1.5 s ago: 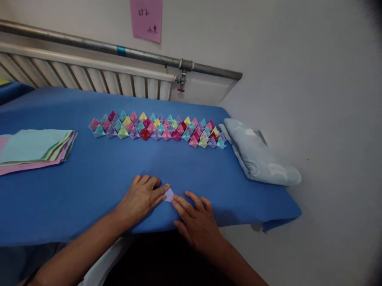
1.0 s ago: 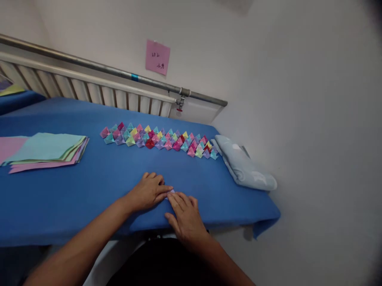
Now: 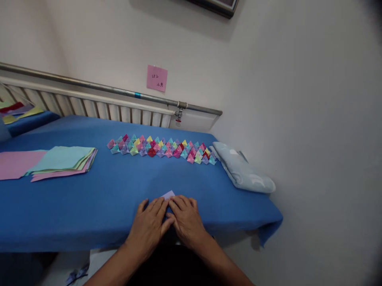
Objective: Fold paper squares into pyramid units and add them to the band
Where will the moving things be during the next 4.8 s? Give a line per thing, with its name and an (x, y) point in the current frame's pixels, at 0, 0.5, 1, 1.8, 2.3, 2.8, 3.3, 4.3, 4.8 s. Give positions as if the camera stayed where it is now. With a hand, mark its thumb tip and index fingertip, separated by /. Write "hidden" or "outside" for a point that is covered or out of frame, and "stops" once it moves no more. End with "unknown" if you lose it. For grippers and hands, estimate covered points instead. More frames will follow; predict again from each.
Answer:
lavender folded paper: (168, 196) (170, 198) (172, 198) (175, 199) (176, 200) (178, 184) (179, 186) (173, 187) (172, 194)
left hand: (171, 215)/(169, 202) (173, 214)/(173, 202) (170, 204)/(171, 203) unknown
right hand: (168, 212)/(165, 203) (180, 211)/(174, 203) (185, 217)/(181, 207) (188, 216)/(184, 209) (189, 216)/(184, 210) (179, 193)/(179, 190) (180, 192)/(179, 189) (177, 191)/(172, 182) (179, 191)/(172, 190)

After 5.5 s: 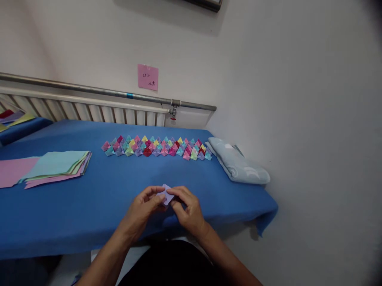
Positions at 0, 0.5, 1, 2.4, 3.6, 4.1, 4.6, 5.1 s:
lavender folded paper: (166, 195) (165, 202) (165, 206) (168, 207) (164, 210) stops
left hand: (165, 195)/(164, 189) (167, 203)/(164, 188) (168, 208)/(167, 193) (169, 213)/(162, 223) (154, 214)/(164, 211) (155, 215)/(160, 212) (156, 214)/(160, 211) (156, 211)/(160, 208)
right hand: (175, 201)/(166, 194) (167, 199)/(168, 192) (166, 203)/(168, 192) (171, 197)/(172, 193) (172, 209)/(166, 207) (167, 216)/(162, 213) (167, 214)/(164, 212) (168, 212)/(165, 210)

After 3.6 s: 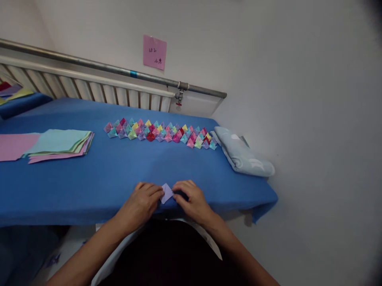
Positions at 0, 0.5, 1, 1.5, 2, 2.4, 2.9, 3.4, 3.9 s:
left hand: (157, 196)/(167, 194) (158, 198)/(163, 195) (158, 196)/(163, 194) (159, 194)/(163, 192) (161, 187)/(160, 191) (161, 186)/(158, 190) (161, 186)/(160, 188) (158, 191)/(167, 188) (162, 189)/(161, 189)
right hand: (174, 193)/(169, 191) (170, 199)/(165, 196) (169, 197)/(166, 195) (170, 195)/(167, 193) (172, 190)/(172, 194) (172, 188)/(174, 192) (174, 192)/(168, 189) (178, 202)/(173, 194) (188, 195)/(182, 192)

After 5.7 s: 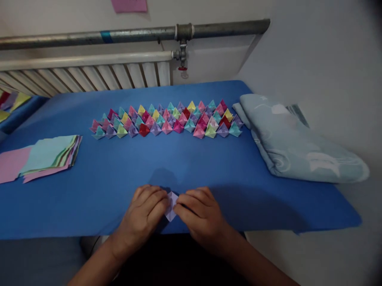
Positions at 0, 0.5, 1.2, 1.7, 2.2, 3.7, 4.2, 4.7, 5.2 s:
lavender folded paper: (171, 206) (170, 207) (170, 201) (170, 201) (170, 201) (169, 195) (170, 199) (169, 195) (174, 185)
left hand: (162, 203)/(170, 203) (161, 212)/(169, 208) (162, 203)/(162, 204) (162, 202)/(161, 205) (160, 202)/(166, 195) (168, 184)/(165, 193) (167, 189)/(164, 198) (166, 188)/(164, 196) (170, 183)/(164, 189)
right hand: (183, 206)/(173, 210) (182, 209)/(172, 209) (179, 200)/(180, 206) (178, 199)/(182, 205) (183, 201)/(182, 203) (177, 190)/(175, 180) (172, 196)/(174, 189) (172, 195)/(173, 189) (177, 185)/(175, 187)

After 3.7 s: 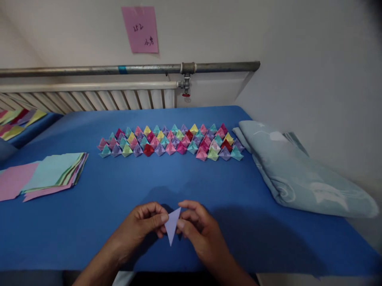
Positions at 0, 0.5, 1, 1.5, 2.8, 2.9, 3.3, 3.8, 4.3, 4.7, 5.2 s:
lavender folded paper: (172, 224) (173, 230) (172, 226) (177, 212) (172, 207) (172, 207) (171, 208) (169, 213) (167, 223) (166, 228) (166, 232)
left hand: (171, 212)/(168, 221) (171, 219)/(167, 228) (169, 217)/(167, 226) (173, 212)/(166, 217) (169, 211)/(171, 210) (168, 211)/(169, 211) (169, 213)/(164, 205) (166, 209)/(169, 213) (172, 210)/(166, 220) (159, 222)/(163, 220) (157, 237)/(167, 228)
right hand: (180, 219)/(178, 207) (175, 228)/(178, 218) (176, 225)/(176, 218) (180, 212)/(178, 215) (179, 209)/(172, 209) (180, 211)/(174, 210) (172, 215)/(177, 204) (166, 223)/(169, 213) (179, 227)/(168, 225) (172, 234)/(166, 236) (176, 239)/(167, 236)

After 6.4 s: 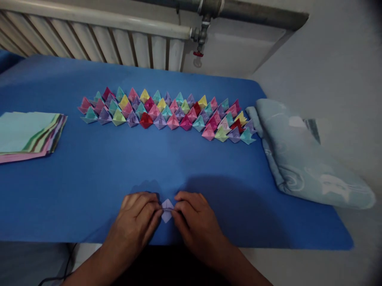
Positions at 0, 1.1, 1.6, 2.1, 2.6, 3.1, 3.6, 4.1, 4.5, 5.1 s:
lavender folded paper: (167, 211) (168, 211) (168, 210) (170, 210) (169, 209) (174, 209) (167, 214) (175, 202) (176, 205) (178, 211)
left hand: (159, 210)/(162, 210) (160, 204)/(158, 204) (155, 224)/(171, 210) (153, 219)/(170, 204) (150, 221)/(168, 205) (165, 208)/(173, 204) (164, 210)/(164, 209) (170, 204)/(167, 194) (168, 206)/(176, 206) (168, 216)/(178, 211)
right hand: (177, 208)/(173, 213) (176, 204)/(175, 210) (175, 204)/(174, 210) (177, 203)/(175, 209) (179, 203)/(177, 211) (182, 207)/(177, 208) (187, 209)/(184, 206) (177, 209)/(178, 216) (186, 207)/(179, 211) (188, 215)/(182, 217)

